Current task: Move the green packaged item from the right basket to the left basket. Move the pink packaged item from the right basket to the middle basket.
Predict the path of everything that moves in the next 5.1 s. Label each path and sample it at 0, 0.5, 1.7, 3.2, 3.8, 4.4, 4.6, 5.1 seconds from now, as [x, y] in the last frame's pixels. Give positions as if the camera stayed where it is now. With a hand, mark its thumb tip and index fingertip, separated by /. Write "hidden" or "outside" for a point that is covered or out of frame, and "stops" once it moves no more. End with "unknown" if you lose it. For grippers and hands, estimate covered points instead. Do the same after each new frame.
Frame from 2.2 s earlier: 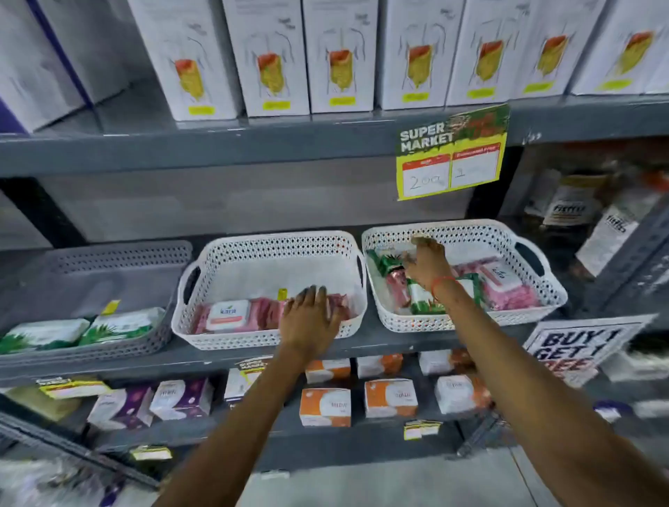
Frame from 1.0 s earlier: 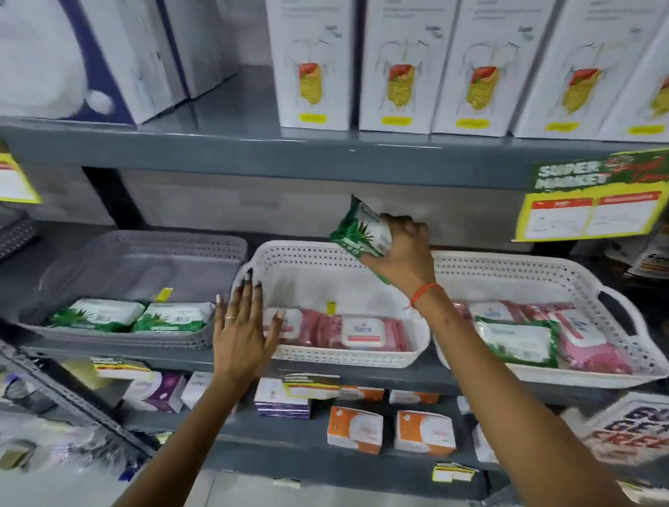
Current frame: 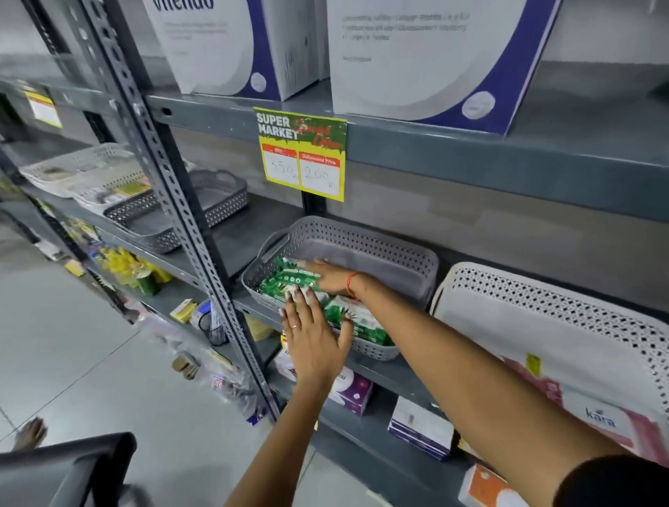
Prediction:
green wipes pack: outside outside outside [379, 302] stops
pink wipes pack: outside outside outside outside outside outside [627, 334] [478, 340]
left hand: [344, 316]/[306, 289] [451, 357]/[427, 324] [586, 415]/[541, 396] [385, 341]/[363, 312] [555, 410]/[522, 378] [557, 409]/[517, 368] [507, 384]/[453, 332] [514, 397]/[462, 339]
right hand: [326, 274]/[312, 261] [472, 303]/[460, 290] outside [415, 295]/[402, 290] outside outside [650, 355]/[639, 289] [517, 352]/[491, 320]

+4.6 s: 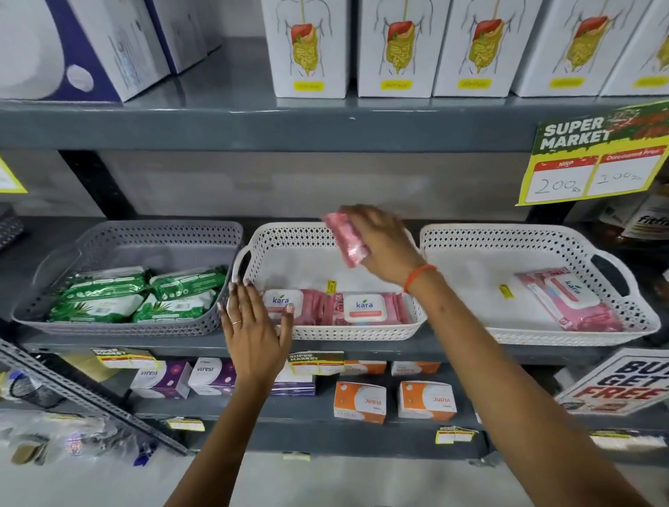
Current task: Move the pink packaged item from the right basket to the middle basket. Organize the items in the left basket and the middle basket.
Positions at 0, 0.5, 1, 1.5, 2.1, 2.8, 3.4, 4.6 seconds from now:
green wipes pack: [104, 283] [104, 283] [104, 283] [104, 283] [104, 283] [104, 283] [123, 281] [128, 262]
green wipes pack: [188, 282] [188, 282] [188, 282] [188, 282] [188, 282] [188, 282] [170, 286] [183, 282]
pink wipes pack: [346, 238] [274, 282] [281, 278] stops
pink wipes pack: [571, 298] [571, 298] [571, 298] [551, 292] [350, 295] [389, 279] stops
left hand: [287, 306]/[245, 283] [294, 314]/[253, 286] [384, 314]/[367, 300] [384, 313]/[367, 304] [305, 311]/[278, 286] [284, 314]/[275, 291] [99, 276]/[98, 273] [89, 300]/[89, 273]
right hand: [365, 248]/[346, 205] [300, 280]/[278, 263] [506, 267]/[528, 248] [523, 293]/[546, 262] [364, 301]/[342, 271] [278, 260]/[262, 250] [140, 275]/[138, 264] [139, 285]/[145, 256]

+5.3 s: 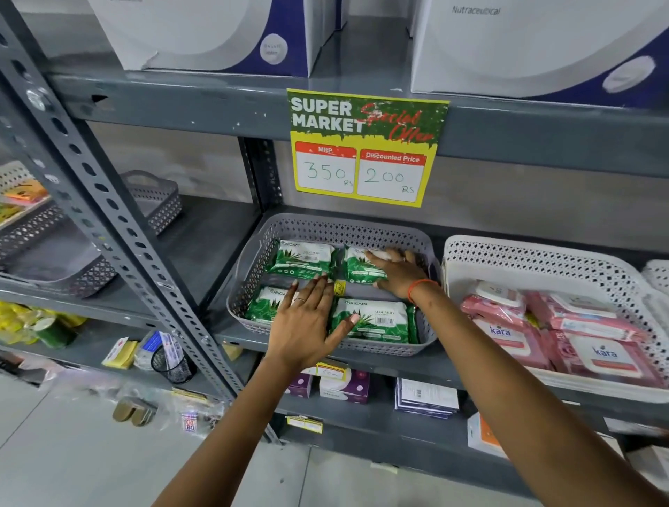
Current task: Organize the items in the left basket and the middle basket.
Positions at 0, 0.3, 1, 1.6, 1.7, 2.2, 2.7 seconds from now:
pink wipes pack: [495, 303] [495, 303] [481, 284] [512, 295] [512, 295] [512, 293] [492, 288]
pink wipes pack: [585, 315] [585, 315] [585, 315] [547, 305] [541, 303] [550, 298] [550, 298]
left hand: [354, 315]/[331, 278] [425, 333]/[396, 285] [499, 340]/[449, 288] [537, 352]/[480, 293] [539, 353]/[481, 295] [543, 311]/[522, 274] [541, 305]/[520, 274]
right hand: [378, 284]/[369, 252] [466, 268]/[438, 248] [484, 304]/[476, 263] unknown

